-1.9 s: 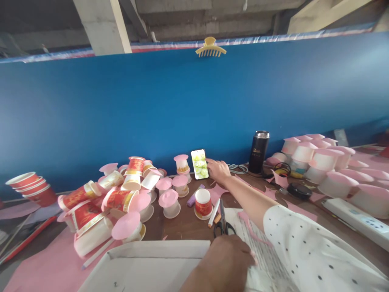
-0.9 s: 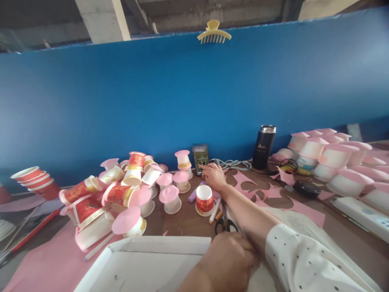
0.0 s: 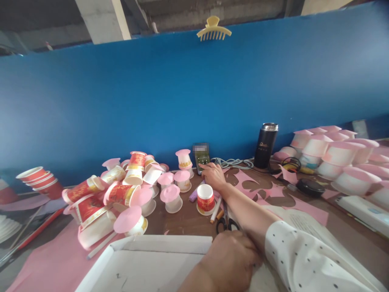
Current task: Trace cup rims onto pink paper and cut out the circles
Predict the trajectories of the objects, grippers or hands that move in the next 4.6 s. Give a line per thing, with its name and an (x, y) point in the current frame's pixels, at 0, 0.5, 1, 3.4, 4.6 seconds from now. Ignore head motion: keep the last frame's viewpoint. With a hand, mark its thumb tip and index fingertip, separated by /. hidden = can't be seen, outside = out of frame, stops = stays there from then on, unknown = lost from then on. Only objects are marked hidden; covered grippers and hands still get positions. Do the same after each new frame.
left hand: (254, 265)/(256, 270) (252, 264)/(258, 269) (253, 263)/(258, 270) (252, 266)/(260, 268) (262, 278)/(269, 278)
right hand: (205, 176)/(203, 179) (206, 176)/(204, 179) (207, 175)/(205, 178) (224, 161)/(218, 158) (224, 206)/(220, 207)

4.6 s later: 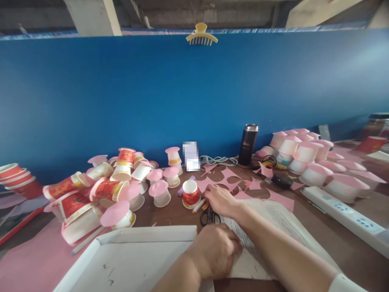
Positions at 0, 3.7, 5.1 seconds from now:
white pen: (200, 204) (196, 177) (195, 175)
left hand: (235, 255)/(242, 254) (233, 250)/(236, 253) (234, 252)/(234, 253)
right hand: (208, 198)/(205, 199) (195, 178)/(196, 169) (194, 174)/(196, 162)

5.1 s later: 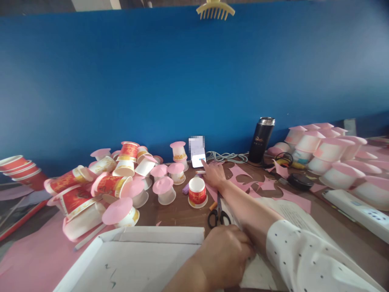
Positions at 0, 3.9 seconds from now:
right hand: (200, 171)/(203, 158) (206, 175)/(205, 174)

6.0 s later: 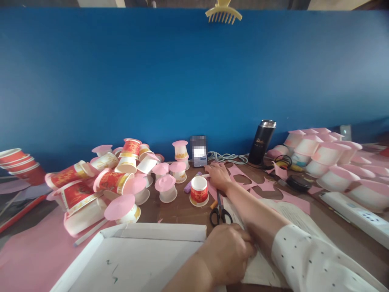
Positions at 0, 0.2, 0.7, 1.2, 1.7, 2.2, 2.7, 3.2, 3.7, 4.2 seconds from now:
white pen: (207, 175) (205, 173) (203, 170) (202, 169) (205, 170) (204, 172) (205, 171) (205, 170) (207, 160) (206, 156)
right hand: (210, 174)/(204, 168) (206, 170)/(203, 165) (206, 169)/(202, 165) (206, 167)/(201, 164) (208, 167)/(204, 165) (201, 171)/(202, 168) (210, 171)/(205, 166) (208, 168)/(205, 166) (209, 162)/(204, 159) (208, 158)/(204, 158)

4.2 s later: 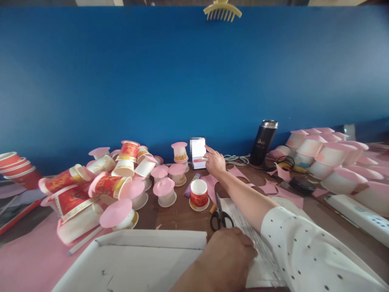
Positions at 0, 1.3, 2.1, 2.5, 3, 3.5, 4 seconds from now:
white pen: (205, 158) (209, 167) (206, 169) (222, 154) (249, 174) (244, 193) (238, 193)
left hand: (248, 268)/(252, 265) (250, 265)/(250, 265) (249, 264)/(251, 262) (246, 263)/(251, 263) (249, 278)/(255, 279) outside (234, 235)/(251, 223)
right hand: (208, 160)/(203, 160) (211, 169)/(206, 168) (209, 170)/(204, 168) (219, 158)/(214, 157) (250, 159)/(235, 167) (246, 177)/(233, 185) (231, 186)/(228, 187)

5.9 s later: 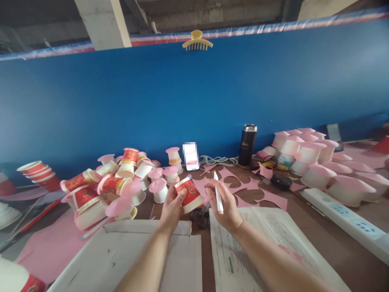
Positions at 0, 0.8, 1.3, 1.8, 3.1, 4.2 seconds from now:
red and gold paper cup: (189, 195) (188, 194) (197, 192) (198, 190) (193, 179) (201, 185)
white pen: (218, 193) (209, 196) (212, 193) (210, 198) (211, 190) (214, 189)
left hand: (183, 189)/(180, 177) (172, 184)/(182, 179) (190, 192)/(195, 182) (187, 189)/(194, 182) (186, 192)/(187, 190) (191, 195)/(192, 196)
right hand: (209, 192)/(207, 182) (204, 201)/(201, 197) (208, 200)/(204, 192) (203, 199)/(200, 191) (199, 198)/(205, 180) (212, 180)/(209, 177)

